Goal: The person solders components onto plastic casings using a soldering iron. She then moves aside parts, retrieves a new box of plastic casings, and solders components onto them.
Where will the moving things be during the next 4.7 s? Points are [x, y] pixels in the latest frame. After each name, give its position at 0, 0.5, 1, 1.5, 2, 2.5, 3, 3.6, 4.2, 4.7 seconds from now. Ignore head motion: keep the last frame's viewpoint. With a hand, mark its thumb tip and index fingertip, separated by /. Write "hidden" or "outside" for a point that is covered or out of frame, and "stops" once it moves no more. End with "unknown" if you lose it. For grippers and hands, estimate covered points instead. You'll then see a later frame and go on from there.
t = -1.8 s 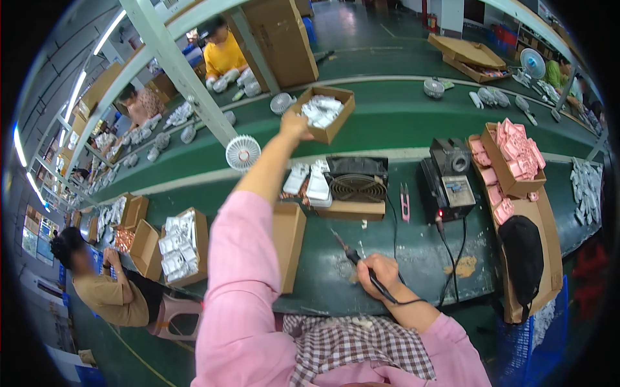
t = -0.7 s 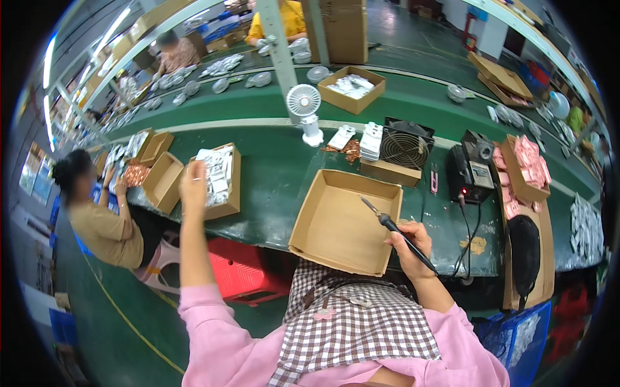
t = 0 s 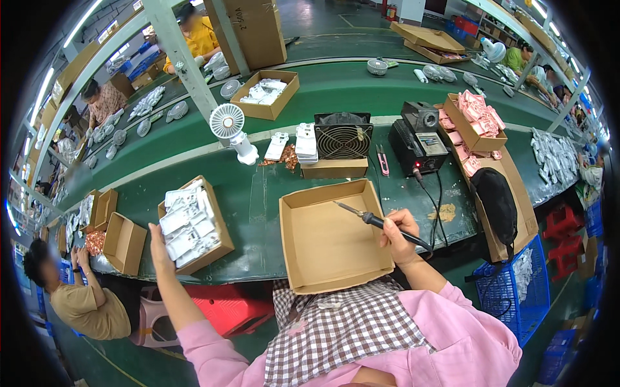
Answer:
black soldering iron: [378, 223] [396, 221] [391, 221] [389, 221] [388, 220] [388, 221] [387, 221] [388, 221] [378, 219] [385, 207]
shallow cardboard tray: [335, 236] [350, 237] [348, 236] stops
cardboard box heaped with white casings: [194, 225] [242, 215] stops
stack of white plastic casings: hidden hidden hidden hidden [237, 214] [245, 235] [254, 240] [249, 241] [233, 217] [217, 202]
left hand: [150, 225]/[167, 220] [204, 222]/[192, 217] [210, 202]/[206, 203] [235, 214]/[224, 203] [240, 214]/[228, 201] [246, 234]/[237, 231] [253, 244]/[238, 229] [251, 250]/[239, 226] [241, 227]/[215, 197] [224, 214]/[219, 190]
right hand: [386, 221]/[389, 224] [409, 218]/[409, 221] [403, 218]/[404, 223] [401, 218]/[402, 222] [400, 218]/[402, 222] [398, 219]/[400, 223] [398, 221]/[401, 223] [398, 220]/[401, 223] [391, 215]/[394, 218] [399, 201]/[399, 204]

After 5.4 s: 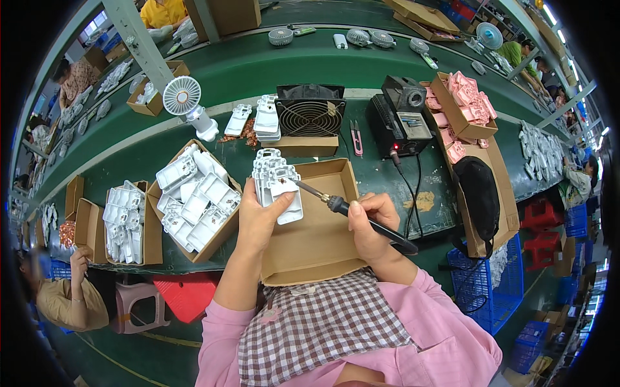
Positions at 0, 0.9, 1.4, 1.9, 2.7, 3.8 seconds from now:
right hand: [350, 207]/[360, 208] [346, 200]/[354, 207] [349, 199]/[356, 205] [344, 200]/[352, 206] [366, 201]/[369, 204] [345, 201]/[351, 208]

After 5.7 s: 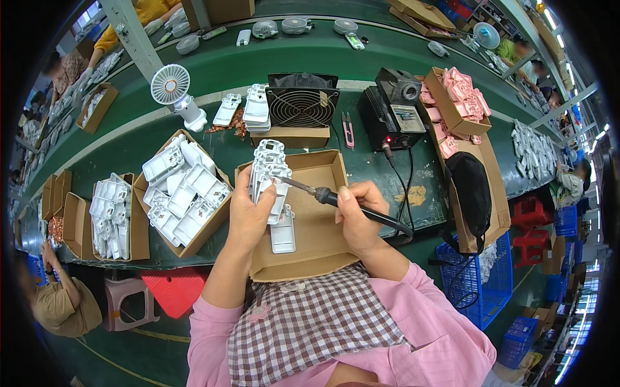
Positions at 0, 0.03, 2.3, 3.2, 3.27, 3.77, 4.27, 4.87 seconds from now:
left hand: [273, 186]/[265, 167] [274, 186]/[265, 167] [275, 187]/[266, 173] [280, 188]/[270, 170] [282, 189]/[272, 169] [273, 181]/[274, 174] stops

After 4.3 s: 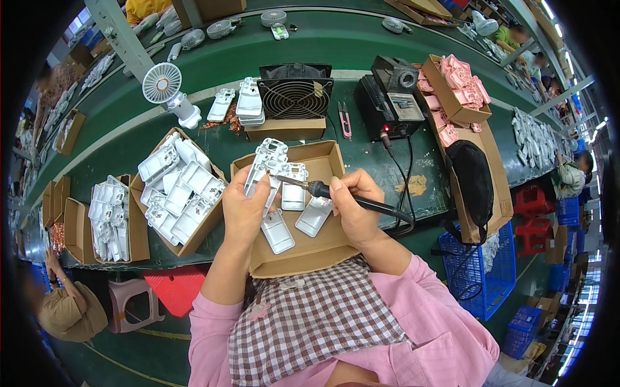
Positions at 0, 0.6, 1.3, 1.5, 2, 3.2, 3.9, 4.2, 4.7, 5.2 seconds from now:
black soldering iron: [325, 192] [327, 190] [338, 187] [340, 187] [333, 188] hidden [338, 186] [344, 185] [339, 184] [334, 186]
stack of white plastic casings: hidden hidden hidden hidden hidden hidden hidden hidden [178, 184] [184, 195]
left hand: [268, 175]/[270, 168] [271, 178]/[273, 170] [270, 178]/[272, 169] [261, 168]/[277, 169] [269, 173]/[275, 173] [271, 181]/[275, 173] [272, 181]/[277, 173] [234, 172]/[224, 160] [169, 181]/[167, 164] [185, 227]/[174, 223]
right hand: [333, 182]/[338, 190] [337, 181]/[340, 188] [350, 180]/[352, 188] [353, 181]/[355, 188] [343, 181]/[342, 186] unknown

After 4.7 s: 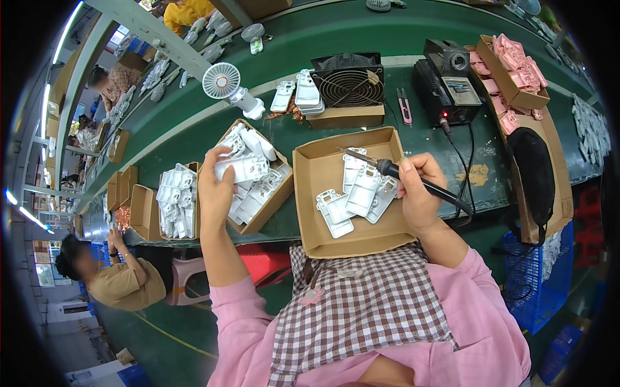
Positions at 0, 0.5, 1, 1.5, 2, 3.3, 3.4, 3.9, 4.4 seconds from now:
black soldering iron: [393, 170] [389, 172] [388, 173] [388, 172] [388, 171] [404, 169] [407, 175] [390, 178] [387, 177]
stack of white plastic casings: [242, 170] [248, 181] [244, 176] [219, 155] [227, 158] [295, 166] [320, 164] stops
left hand: [233, 168]/[231, 153] [248, 209]/[238, 206] [246, 189]/[234, 180] [220, 166]/[211, 152] [228, 172]/[215, 151] [306, 180]/[302, 154] [333, 174]/[320, 152] stops

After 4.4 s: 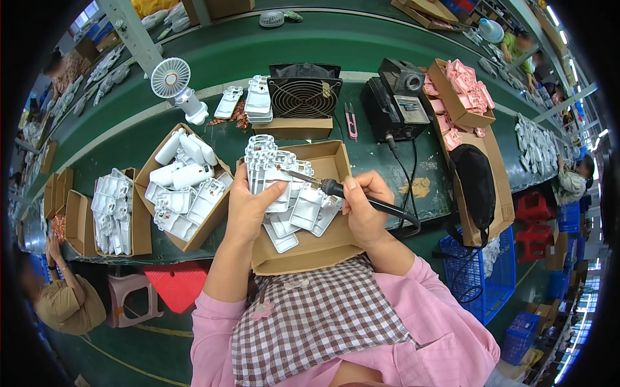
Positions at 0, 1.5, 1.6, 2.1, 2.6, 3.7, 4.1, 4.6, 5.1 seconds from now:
left hand: [284, 182]/[268, 160] [287, 186]/[270, 164] [287, 185]/[270, 163] [270, 175]/[265, 160] [273, 176]/[265, 163] [275, 180]/[265, 166] [275, 180]/[267, 167] [278, 180]/[264, 161] [270, 176]/[263, 162]

